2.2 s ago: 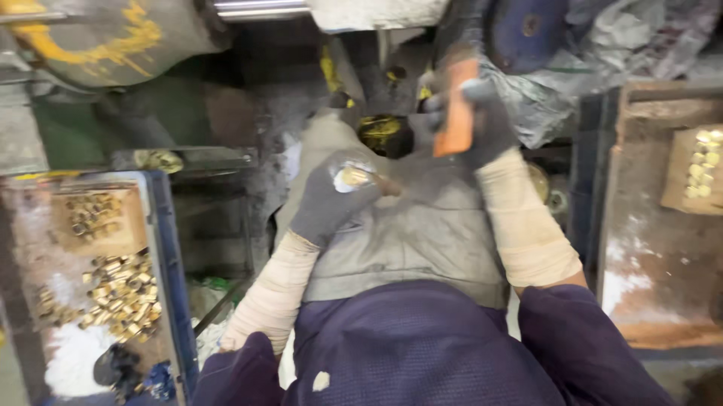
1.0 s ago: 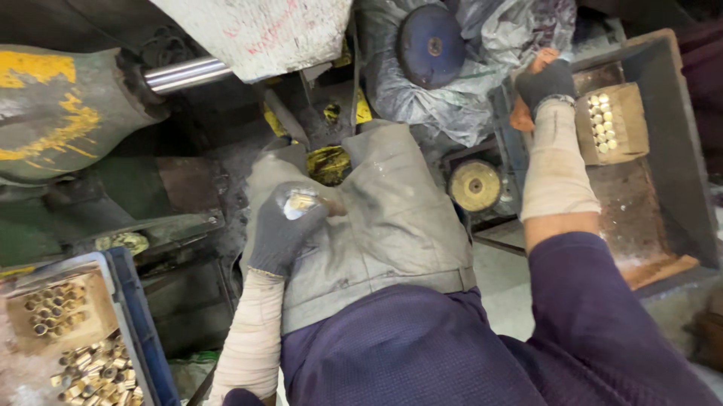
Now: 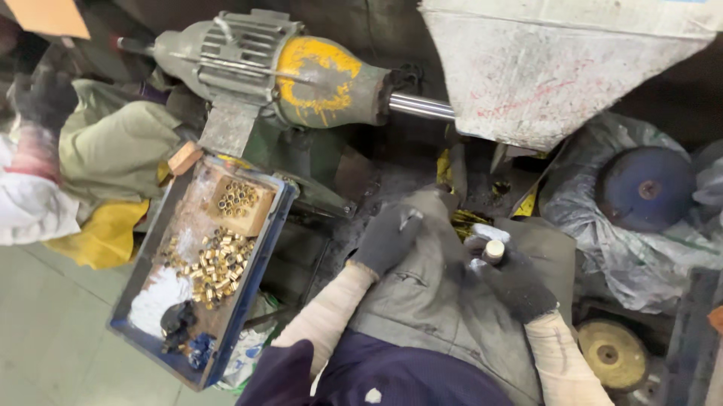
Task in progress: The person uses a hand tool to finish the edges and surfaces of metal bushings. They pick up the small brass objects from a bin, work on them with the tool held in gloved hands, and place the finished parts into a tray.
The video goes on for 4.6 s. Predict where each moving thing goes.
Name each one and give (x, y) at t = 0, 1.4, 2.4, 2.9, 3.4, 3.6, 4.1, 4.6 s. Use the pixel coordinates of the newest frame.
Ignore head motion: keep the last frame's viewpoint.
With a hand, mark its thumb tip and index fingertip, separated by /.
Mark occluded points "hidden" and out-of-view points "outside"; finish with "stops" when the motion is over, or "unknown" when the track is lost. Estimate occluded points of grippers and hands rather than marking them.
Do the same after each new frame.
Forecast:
brass bushing on a wooden holder stick: (494, 250) (496, 210) (493, 195) (494, 193) (489, 194) (483, 195) (493, 198) (493, 199)
left hand: (420, 221)/(414, 208) (467, 182)/(473, 188) (482, 189)/(477, 188) (487, 196)/(479, 187) (483, 204)/(476, 191) (474, 185)/(477, 198) (483, 194)/(477, 190) (484, 196)/(477, 189)
right hand: (476, 264)/(473, 242) (502, 214)/(499, 205) (499, 192)/(504, 195) (502, 191)/(504, 189) (484, 202)/(492, 194) (481, 199)/(484, 194) (496, 200)/(500, 199) (494, 197)/(499, 198)

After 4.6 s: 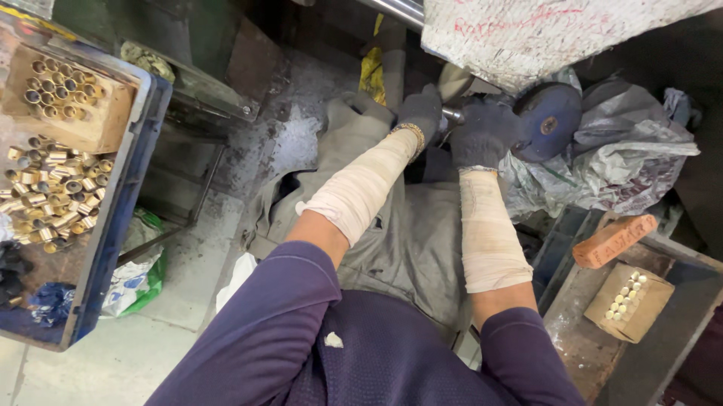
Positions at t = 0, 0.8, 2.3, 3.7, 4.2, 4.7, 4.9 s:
brass bushing on a wooden holder stick: (452, 114) (452, 110) (434, 114) (421, 107) (419, 105) stops
left hand: (438, 105)/(431, 95) (446, 118)/(432, 100) (413, 88)/(429, 99) (409, 79)/(439, 93) (404, 78)/(430, 92) (402, 91)/(418, 99) (404, 83)/(429, 96)
right hand: (463, 116)/(466, 117) (460, 112)/(464, 113) (455, 114)/(464, 114) (452, 112)/(447, 112) (451, 113)/(448, 113) (448, 113)/(445, 111) (446, 110)/(444, 108)

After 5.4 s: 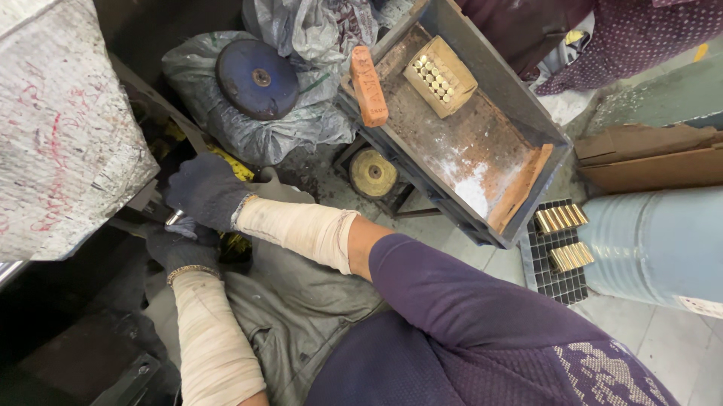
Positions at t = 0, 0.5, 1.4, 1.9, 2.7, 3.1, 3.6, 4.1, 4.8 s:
brass bushing on a wooden holder stick: (175, 217) (176, 217) (181, 213) (177, 212) (174, 216) (174, 217) (167, 214) (178, 259) (235, 259)
left hand: (154, 209)/(179, 183) (150, 212)/(176, 183) (154, 208)/(181, 179) (152, 206)/(180, 178) (143, 212)/(174, 180) (150, 207)/(178, 180) (138, 210)/(177, 189) (127, 245)/(162, 246) (222, 218)/(222, 188)
right hand: (187, 202)/(185, 203) (184, 202)/(185, 203) (191, 196)/(188, 197) (185, 199)/(185, 200) (179, 201)/(180, 201) (181, 202)/(181, 203) (179, 206)/(180, 202) (202, 291)/(203, 258) (229, 314)/(216, 322)

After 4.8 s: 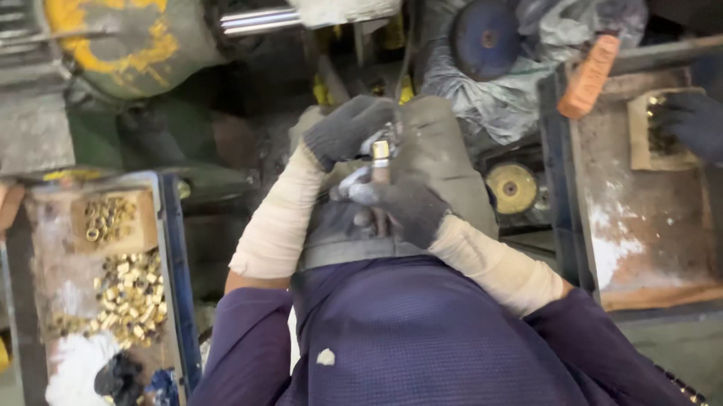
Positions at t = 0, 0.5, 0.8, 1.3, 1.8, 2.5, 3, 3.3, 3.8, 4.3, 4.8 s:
brass bushing on a wooden holder stick: (381, 156) (349, 124) (346, 122) (351, 122) (353, 123) (353, 122) (357, 123) (358, 124) (366, 117) (383, 113) (386, 106)
left hand: (380, 133)/(397, 109) (343, 103)/(344, 112) (323, 110)/(346, 126) (335, 108)/(368, 104) (337, 112)/(368, 106) (340, 113)/(369, 105) (340, 117)/(367, 109) (345, 117)/(372, 108) (348, 109)/(373, 103) (368, 103)/(378, 115) (389, 103)/(369, 107)
right hand: (355, 190)/(340, 193) (361, 145)/(363, 139) (368, 119)/(367, 118) (369, 112)/(368, 114) (373, 115)/(372, 115) (370, 113)/(370, 112) (373, 115)/(374, 115) (372, 114)/(373, 113) (381, 105)/(383, 102) (390, 100)/(393, 99) (385, 101)/(392, 97)

